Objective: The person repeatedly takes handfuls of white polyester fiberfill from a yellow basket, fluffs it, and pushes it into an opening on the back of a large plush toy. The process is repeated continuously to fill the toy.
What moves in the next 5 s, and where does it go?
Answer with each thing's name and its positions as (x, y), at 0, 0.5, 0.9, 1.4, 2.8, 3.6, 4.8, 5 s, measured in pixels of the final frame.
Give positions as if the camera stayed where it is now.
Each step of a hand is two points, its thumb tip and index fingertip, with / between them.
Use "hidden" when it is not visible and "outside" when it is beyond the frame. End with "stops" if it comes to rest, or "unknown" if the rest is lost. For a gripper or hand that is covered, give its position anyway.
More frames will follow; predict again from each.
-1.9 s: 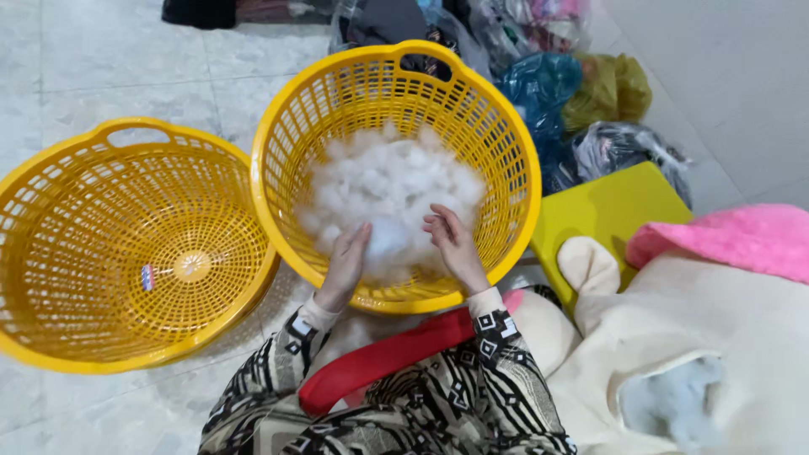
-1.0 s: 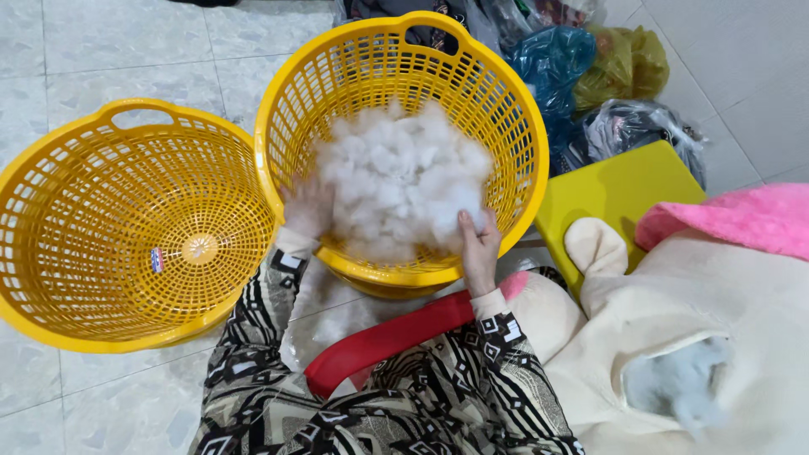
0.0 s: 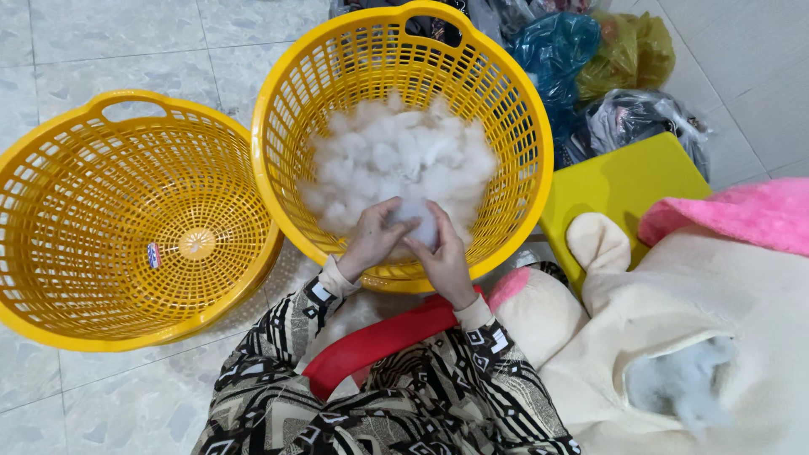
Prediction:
clump of white fiberfill: (415, 222) (358, 182) (398, 219) (405, 214) (420, 242) hidden hidden hidden
clump of white fiberfill: hidden hidden hidden hidden hidden hidden (679, 356) (688, 400)
left hand: (413, 223)/(413, 212) (361, 187)/(357, 172) (376, 201)/(382, 186) (401, 220)/(402, 207) (407, 236)/(413, 226) (420, 213)/(435, 159) (559, 389)/(603, 305) (559, 386)/(602, 304)
right hand: (409, 240)/(425, 204) (643, 226)/(658, 207) (423, 230)/(430, 199) (410, 228)/(408, 217) (439, 238)/(432, 226) (458, 286)/(466, 237) (683, 358)/(693, 364) (707, 431)/(720, 433)

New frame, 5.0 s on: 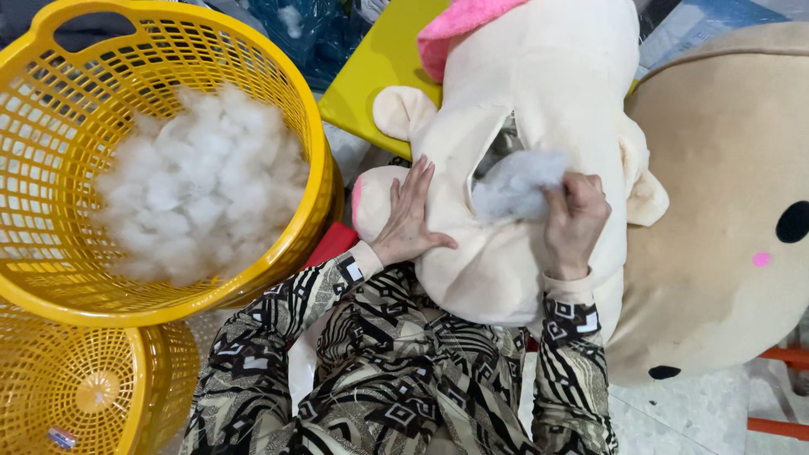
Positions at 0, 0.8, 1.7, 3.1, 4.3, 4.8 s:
clump of white fiberfill: (525, 179) (537, 208) (596, 223) (185, 196) (230, 192) (232, 212)
left hand: (455, 248)/(428, 165) (521, 232)/(535, 180) (521, 212)/(530, 192) (210, 200)/(191, 184) (205, 208)/(210, 178) (174, 204)/(176, 205)
right hand: (550, 189)/(556, 183) (519, 232)/(575, 180) (640, 235)/(650, 207) (231, 204)/(226, 156) (236, 226)/(232, 155) (245, 228)/(238, 216)

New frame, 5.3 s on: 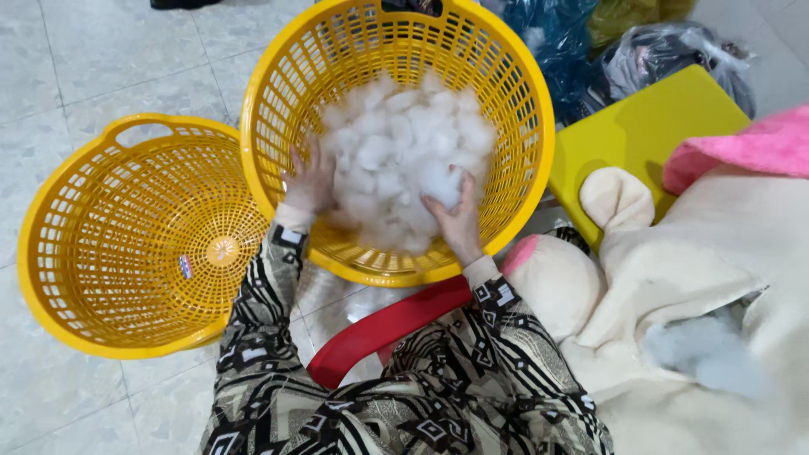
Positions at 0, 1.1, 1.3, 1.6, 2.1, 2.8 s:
clump of white fiberfill: (441, 182) (406, 198) (393, 195) (351, 164) (409, 200) (424, 194)
left hand: (333, 205)/(329, 155) (418, 226)/(424, 181) (410, 203)/(413, 199) (359, 158)/(365, 145) (393, 188)/(410, 165) (292, 141)/(284, 139)
right hand: (423, 200)/(451, 168) (426, 212)/(422, 195) (464, 181)/(465, 178) (585, 134)/(606, 124) (404, 204)/(405, 176) (417, 201)/(426, 184)

